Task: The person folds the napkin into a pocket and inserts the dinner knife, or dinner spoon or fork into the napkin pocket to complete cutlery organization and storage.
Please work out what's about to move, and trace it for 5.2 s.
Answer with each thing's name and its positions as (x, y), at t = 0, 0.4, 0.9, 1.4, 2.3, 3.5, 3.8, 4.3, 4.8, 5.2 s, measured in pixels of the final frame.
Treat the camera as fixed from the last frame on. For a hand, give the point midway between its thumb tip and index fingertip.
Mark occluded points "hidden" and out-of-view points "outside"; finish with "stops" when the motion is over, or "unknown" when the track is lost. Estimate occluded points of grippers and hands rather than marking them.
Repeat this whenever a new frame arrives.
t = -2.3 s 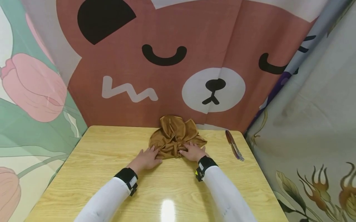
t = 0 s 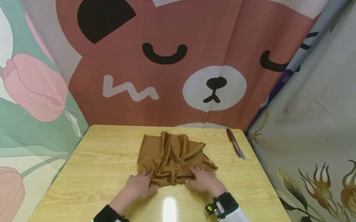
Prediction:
left hand: (155, 184) (154, 186) (151, 189) (157, 162) (160, 154) (159, 146) (158, 146) (156, 141) (130, 155) (137, 171)
right hand: (189, 175) (191, 174) (193, 177) (192, 154) (187, 153) (187, 147) (187, 146) (189, 141) (217, 153) (222, 171)

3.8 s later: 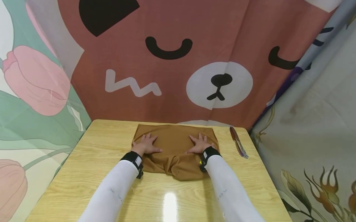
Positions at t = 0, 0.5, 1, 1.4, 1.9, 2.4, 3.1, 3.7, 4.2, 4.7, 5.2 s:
brown cloth napkin: (175, 152) (175, 151) (177, 151) (177, 151) (176, 152) (177, 150) (177, 153) (177, 155) (177, 154) (177, 158) (177, 164)
left hand: (160, 143) (157, 138) (132, 152) (138, 168) (140, 167) (135, 156) (130, 158) (130, 181) (127, 169) (127, 162) (130, 180)
right hand: (189, 144) (191, 139) (219, 152) (224, 171) (221, 169) (226, 157) (227, 154) (224, 172) (226, 162) (227, 152) (222, 165)

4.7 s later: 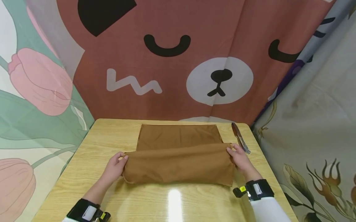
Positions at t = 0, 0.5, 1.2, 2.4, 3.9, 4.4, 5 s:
brown cloth napkin: (179, 155) (179, 160) (181, 162) (181, 169) (179, 164) stops
left hand: (129, 159) (133, 177) (125, 188) (134, 190) (153, 170) stops
right hand: (228, 148) (223, 161) (232, 171) (229, 175) unknown

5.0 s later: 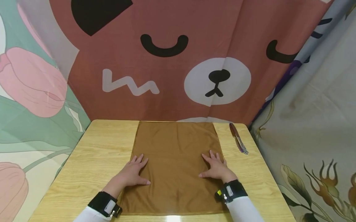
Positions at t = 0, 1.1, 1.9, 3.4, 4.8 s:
left hand: (150, 171) (150, 172) (141, 148) (137, 129) (144, 123)

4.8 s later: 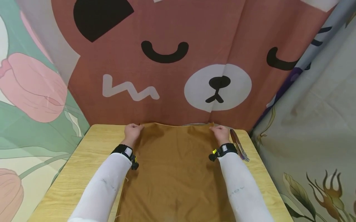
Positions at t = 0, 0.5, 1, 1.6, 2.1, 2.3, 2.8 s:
brown cloth napkin: (177, 171) (177, 171) (177, 170) (178, 168) (176, 162) (176, 158) (175, 149)
left hand: (143, 128) (142, 122) (143, 121) (140, 117) (137, 111) (135, 109) (132, 101)
right hand: (213, 130) (216, 129) (217, 123) (218, 123) (221, 114) (222, 112) (223, 103)

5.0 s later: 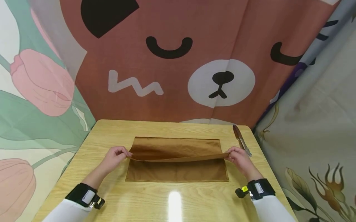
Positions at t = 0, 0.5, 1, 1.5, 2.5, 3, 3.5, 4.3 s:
left hand: (128, 156) (129, 172) (130, 176) (137, 182) (135, 178) (133, 179) (136, 179) (155, 165)
right hand: (230, 153) (231, 162) (230, 168) (229, 182) (229, 181) (229, 183) (228, 182) (200, 162)

